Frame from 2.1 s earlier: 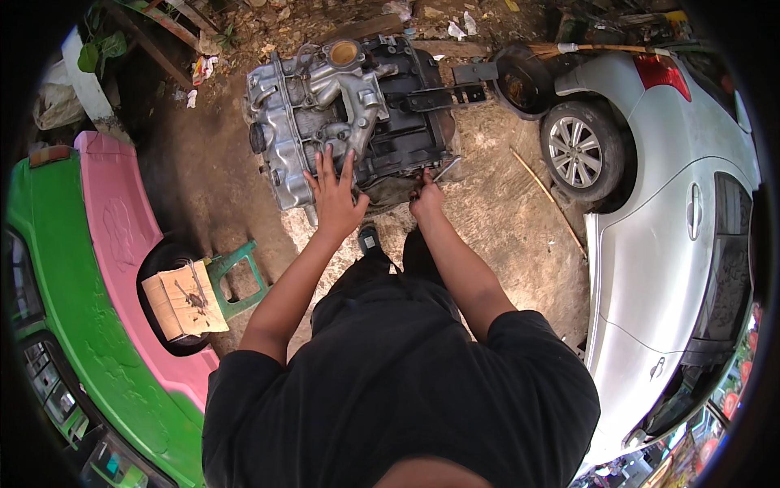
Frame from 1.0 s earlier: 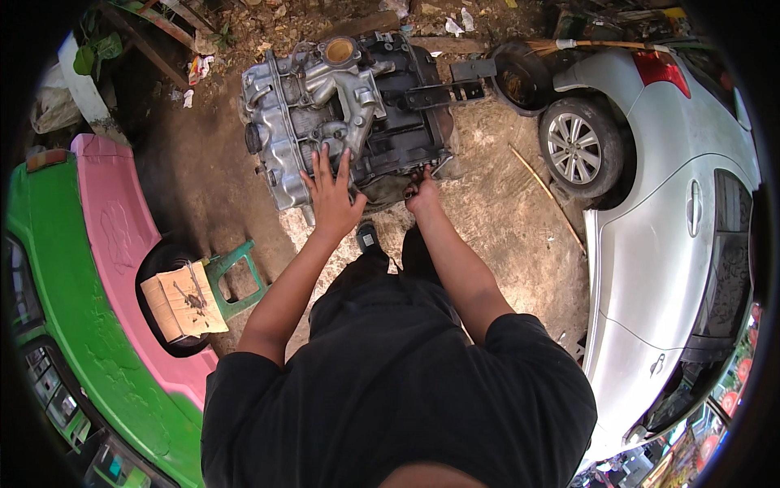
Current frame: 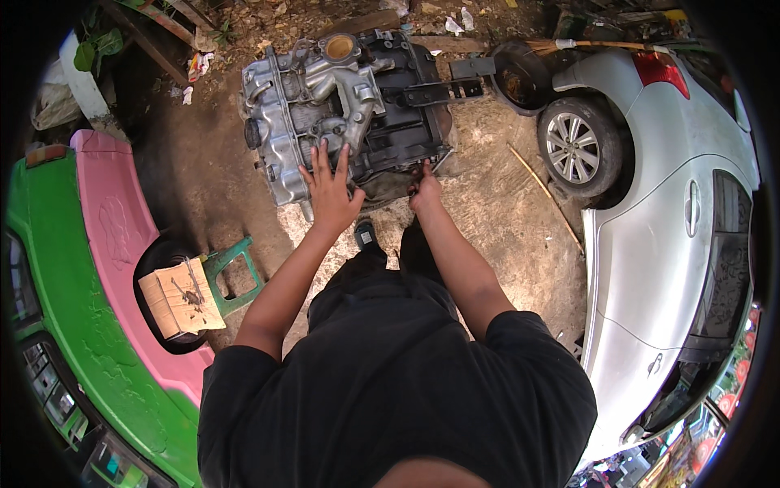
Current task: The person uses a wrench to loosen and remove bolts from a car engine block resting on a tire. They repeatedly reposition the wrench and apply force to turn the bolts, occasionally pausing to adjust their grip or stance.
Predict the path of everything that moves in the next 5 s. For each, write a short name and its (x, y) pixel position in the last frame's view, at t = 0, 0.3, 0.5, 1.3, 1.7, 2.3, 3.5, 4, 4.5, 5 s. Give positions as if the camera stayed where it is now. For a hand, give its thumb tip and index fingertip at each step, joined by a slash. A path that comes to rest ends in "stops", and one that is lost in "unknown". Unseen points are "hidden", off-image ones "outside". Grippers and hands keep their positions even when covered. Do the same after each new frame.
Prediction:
silver metal socket wrench: (439, 163) (437, 165) (442, 167) (443, 164) (439, 162) (438, 163) (431, 164) (413, 183) (404, 181) (412, 178)
right hand: (425, 160)/(420, 166) (425, 160)/(416, 164) (437, 168)/(423, 172) (461, 172)/(458, 171) (457, 165)/(455, 162) (459, 168)/(451, 162) (444, 169)/(446, 166) (414, 186)/(420, 188) (396, 190)/(387, 193) (405, 178)/(400, 182)

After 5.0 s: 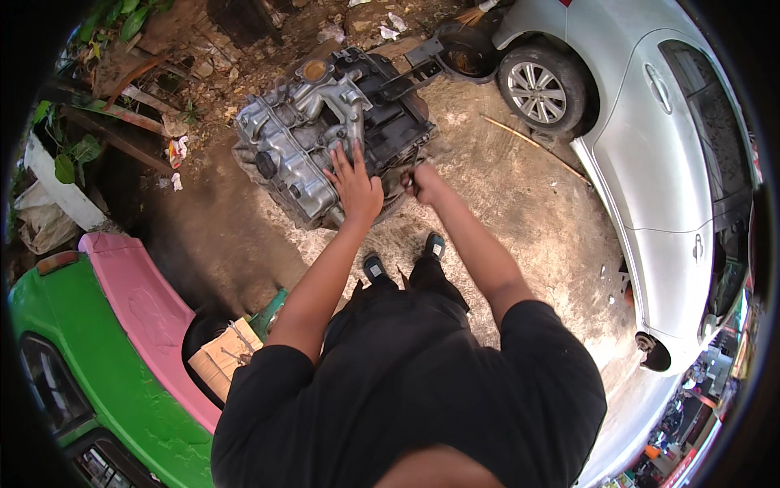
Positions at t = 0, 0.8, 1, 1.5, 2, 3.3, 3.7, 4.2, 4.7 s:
silver metal socket wrench: (414, 163) (430, 138) (429, 140) (433, 158) (448, 145) hidden hidden (424, 155) (422, 145)
left hand: (370, 177)/(353, 140) (364, 181)/(349, 145) (361, 185)/(345, 149) (360, 187)/(340, 153) (362, 183)/(343, 147) (444, 248)/(430, 255) (434, 241)/(418, 245) (430, 218)/(413, 220) (430, 231)/(416, 233)
right hand: (408, 166)/(405, 171) (448, 130)/(455, 127) (444, 130)/(450, 127) (453, 157)/(451, 155) (464, 137)/(463, 134) (396, 151)/(390, 154) (401, 148)/(397, 147) (437, 139)/(437, 138) (448, 136)/(448, 137)

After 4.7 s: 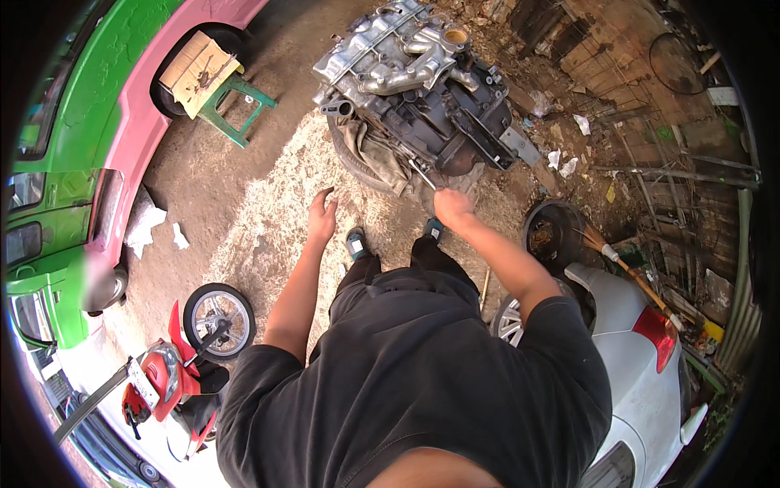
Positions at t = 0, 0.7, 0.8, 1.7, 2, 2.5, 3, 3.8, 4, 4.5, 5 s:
silver metal socket wrench: (425, 178) (424, 196) (424, 191) (420, 162) (414, 156) (415, 159) (428, 170) (412, 186) (424, 186) (421, 167) (419, 169)
left hand: (335, 200)/(332, 189) (341, 214)/(334, 203) (347, 211)/(339, 202) (353, 192)/(348, 177) (364, 187)/(359, 169) (364, 189)/(360, 171) (359, 191)/(356, 173) (334, 197)/(332, 182) (339, 191)/(337, 176) (362, 179)/(360, 161) (365, 181)/(364, 164)
right hand: (441, 203)/(442, 204) (439, 205)/(444, 203) (441, 198)/(446, 197) (442, 172)/(439, 169) (438, 175)/(430, 168) (434, 178)/(435, 178) (452, 189)/(442, 179) (412, 195)/(411, 198) (435, 203)/(437, 203) (439, 180)/(434, 176) (433, 185)/(432, 183)

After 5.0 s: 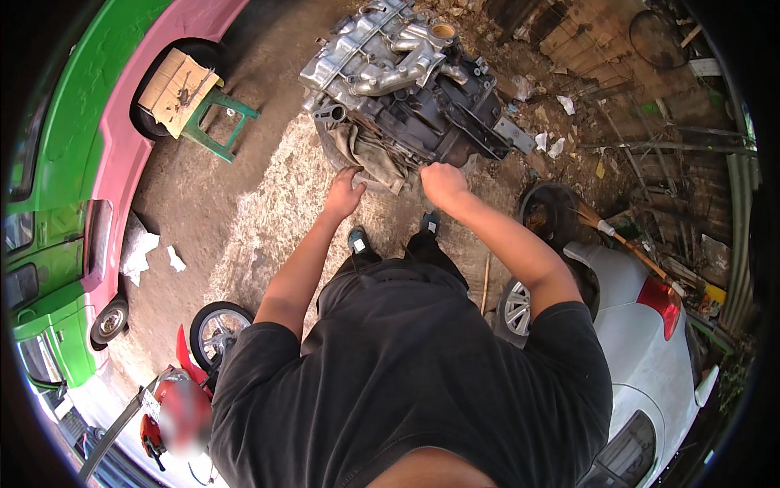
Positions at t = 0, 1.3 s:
silver metal socket wrench: (416, 167) (424, 187)
left hand: (362, 184)/(359, 167) (340, 205)/(335, 184)
right hand: (432, 181)/(430, 179) (436, 201)/(438, 201)

